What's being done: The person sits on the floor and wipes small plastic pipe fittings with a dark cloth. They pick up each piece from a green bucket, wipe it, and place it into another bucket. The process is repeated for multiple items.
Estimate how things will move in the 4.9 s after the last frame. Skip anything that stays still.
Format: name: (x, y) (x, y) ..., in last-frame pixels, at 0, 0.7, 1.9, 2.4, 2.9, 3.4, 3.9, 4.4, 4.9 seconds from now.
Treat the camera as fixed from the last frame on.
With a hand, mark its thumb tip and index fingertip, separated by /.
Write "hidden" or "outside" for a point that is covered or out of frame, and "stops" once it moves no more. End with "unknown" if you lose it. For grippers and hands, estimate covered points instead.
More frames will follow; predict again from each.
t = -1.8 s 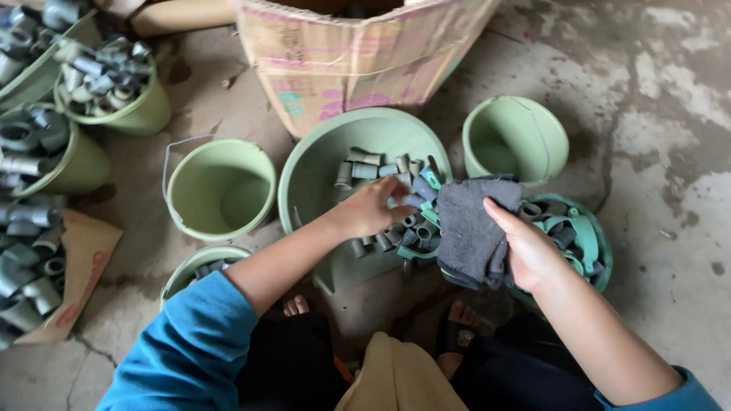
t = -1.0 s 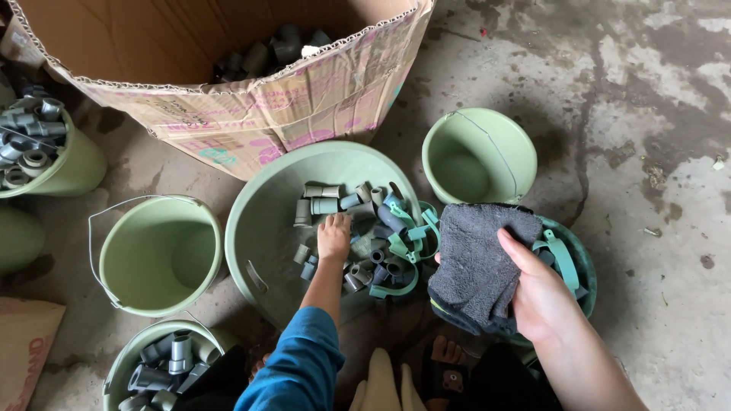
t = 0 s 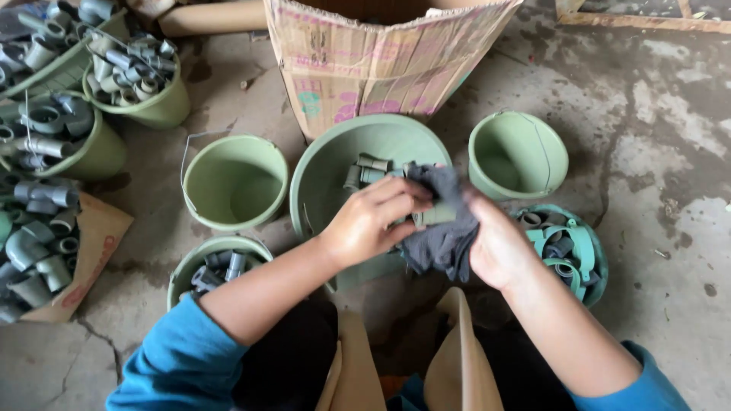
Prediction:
dark grey cloth: (441, 228) (433, 291) (444, 327) (430, 223) (440, 249) (450, 252) (429, 234) (440, 245) (438, 219)
grey-green pipe fitting: (434, 213) (408, 252) (411, 276) (419, 248) (425, 227) (381, 200) (410, 217) (427, 226) (416, 229)
left hand: (432, 227)/(432, 211) (409, 272)/(391, 240) (417, 288)/(421, 262) (419, 203)/(402, 231) (414, 204)/(399, 232) (409, 217)/(390, 189) (416, 233)/(402, 200) (435, 240)/(418, 214) (415, 202)/(414, 242)
right hand: (464, 179)/(436, 172) (398, 244)/(398, 235) (423, 319)/(414, 310) (427, 231)/(433, 206) (421, 251)/(425, 228) (442, 222)/(427, 217) (451, 196)/(426, 197) (426, 203)/(427, 205) (414, 238)/(438, 197)

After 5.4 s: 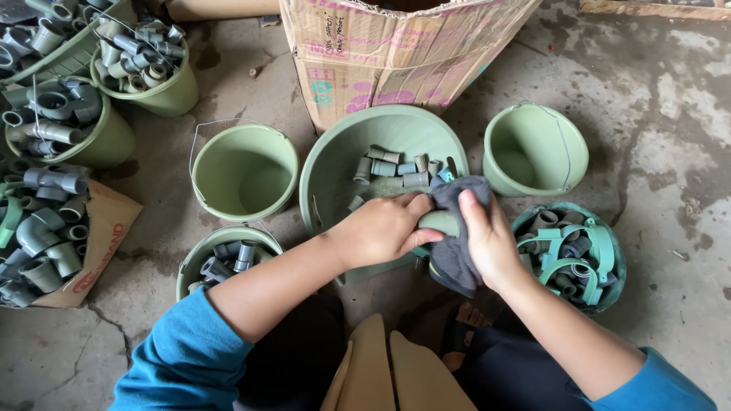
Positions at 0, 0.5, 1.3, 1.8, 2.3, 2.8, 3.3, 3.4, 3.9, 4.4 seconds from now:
dark grey cloth: (459, 234) (472, 233) (486, 262) (474, 242) (466, 243) (461, 226) (474, 249) (479, 257) (463, 241) (469, 257)
grey-green pipe fitting: (439, 223) (421, 200) (441, 221) (424, 200) (423, 208) (427, 234) (423, 230) (428, 232) (417, 234) (420, 228)
left hand: (438, 237)/(425, 213) (422, 211)/(416, 190) (435, 225)/(446, 203) (424, 217)/(421, 163) (423, 219)/(441, 190) (426, 232)/(428, 237) (428, 240)/(433, 214) (431, 241)/(436, 218) (421, 211)/(424, 238) (427, 243)/(421, 217)
right hand: (464, 185)/(463, 184) (463, 226)/(461, 192) (466, 232)/(462, 231) (455, 247)/(456, 219) (450, 235)/(450, 206) (454, 225)/(451, 214) (453, 247)/(443, 229) (456, 247)/(450, 228) (443, 243)/(448, 232) (442, 239)/(444, 220)

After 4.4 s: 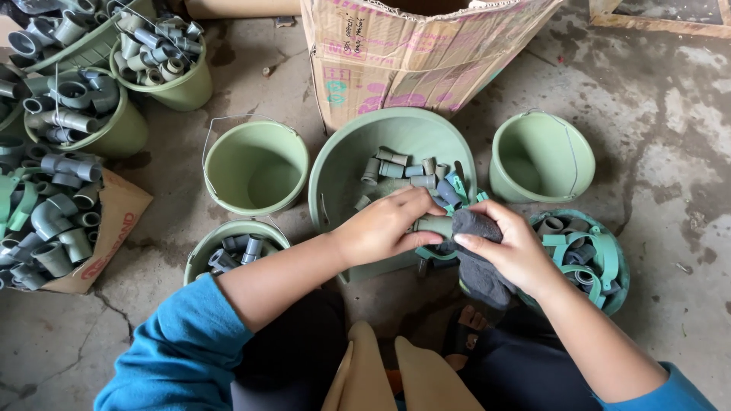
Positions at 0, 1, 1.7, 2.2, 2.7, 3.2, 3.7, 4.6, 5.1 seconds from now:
dark grey cloth: (481, 256) (335, 222) (246, 253) (271, 230) (447, 202) (499, 222) (530, 193) (538, 190) (529, 195)
grey-green pipe fitting: (434, 226) (244, 225) (204, 277) hidden hidden hidden hidden hidden hidden
left hand: (441, 240)/(436, 214) (265, 233)/(246, 204) (225, 261)/(210, 258) (239, 240)/(228, 232) (409, 191)/(410, 166) (473, 210)/(474, 188) (462, 223)/(458, 206) (465, 219)/(463, 216) (430, 185)/(428, 184)
right hand: (455, 238)/(456, 219) (325, 185)/(320, 178) (213, 237)/(226, 223) (248, 242)/(251, 211) (430, 199)/(445, 165) (498, 210)/(506, 189) (533, 176)/(546, 165) (539, 172)/(549, 163) (529, 175)/(541, 166)

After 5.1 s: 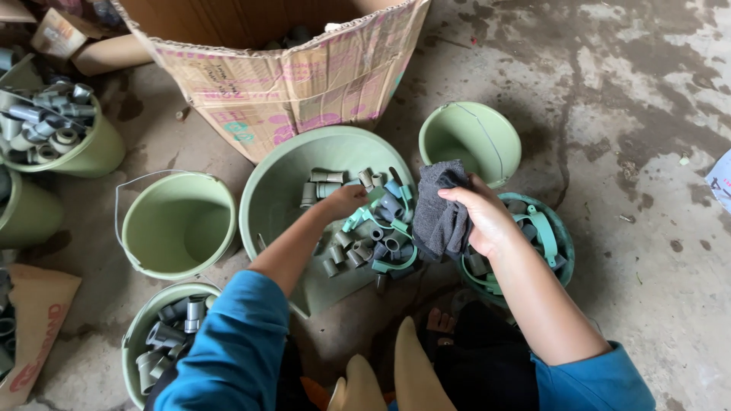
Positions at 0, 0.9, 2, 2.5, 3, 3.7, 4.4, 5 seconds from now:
dark grey cloth: (441, 210) (358, 255) (329, 248) (371, 266) (351, 271) (394, 238) (407, 241) (385, 252)
mint green pipe clamp: (365, 218) (297, 214) (281, 215) (307, 221) (338, 216) (333, 238) (330, 249) (340, 295)
left hand: (367, 201)/(366, 199) (324, 247)/(327, 235) (300, 218)/(306, 236) (328, 244)/(338, 239) (349, 269)/(364, 242) (315, 267)/(328, 267) (301, 258)/(317, 211) (327, 234)/(337, 265)
right hand: (435, 191)/(447, 177) (406, 205)/(352, 212) (340, 242)/(332, 222) (369, 278)/(378, 259) (357, 260)/(330, 238) (399, 203)/(387, 196) (373, 228)/(389, 213) (371, 240)/(378, 227)

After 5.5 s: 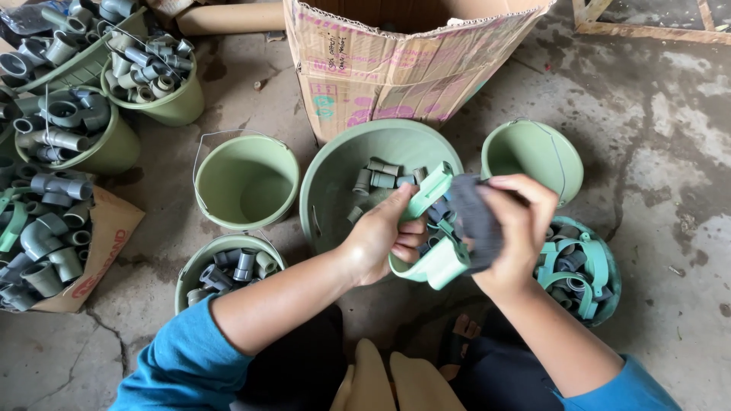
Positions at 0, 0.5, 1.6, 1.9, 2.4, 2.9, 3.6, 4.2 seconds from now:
dark grey cloth: (476, 221) (449, 221) (412, 281) (437, 296) (469, 248) (414, 253) (414, 250) (408, 267)
mint green pipe clamp: (426, 234) (435, 265) (406, 260) (404, 265) (401, 248) (394, 251) (401, 249) (397, 270)
left hand: (404, 185)/(424, 204) (418, 192)/(423, 222) (428, 242)/(439, 228) (432, 242)/(443, 233) (426, 208)/(446, 198) (418, 199)/(433, 218) (417, 191)/(442, 194) (424, 216)/(449, 200)
right hand: (458, 211)/(481, 189) (447, 201)/(442, 189) (407, 291)/(397, 278) (420, 311)/(414, 300) (452, 256)/(443, 233) (409, 260)/(403, 236) (406, 241)/(409, 214) (416, 241)/(396, 230)

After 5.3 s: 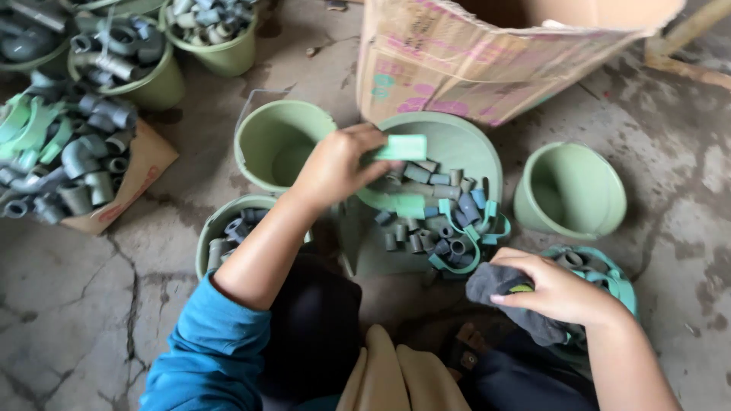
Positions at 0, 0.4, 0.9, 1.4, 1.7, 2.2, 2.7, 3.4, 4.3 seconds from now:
dark grey cloth: (511, 297) (394, 236) (241, 228) (274, 221) (352, 213) (536, 229) (542, 248) (538, 252) (517, 207)
mint green pipe clamp: (386, 177) (268, 207) (246, 240) (262, 226) stops
mint green pipe clamp: (493, 225) (493, 225) (493, 225) (493, 225) (493, 225) (493, 225) (493, 225) (512, 220) (484, 168)
left hand: (400, 164)/(385, 156) (249, 204)/(247, 196) (237, 241)/(230, 229) (255, 255)/(229, 251) (256, 241)/(249, 228) (450, 219)/(450, 205) (501, 249)/(503, 238) (497, 239)/(498, 242) (494, 207)/(478, 182)
right hand: (489, 297)/(481, 285) (372, 225)/(374, 205) (209, 225)/(223, 198) (244, 224)/(262, 198) (342, 212)/(349, 181) (527, 223)/(541, 204) (537, 236)/(551, 233) (538, 242)/(547, 242) (523, 178)/(544, 180)

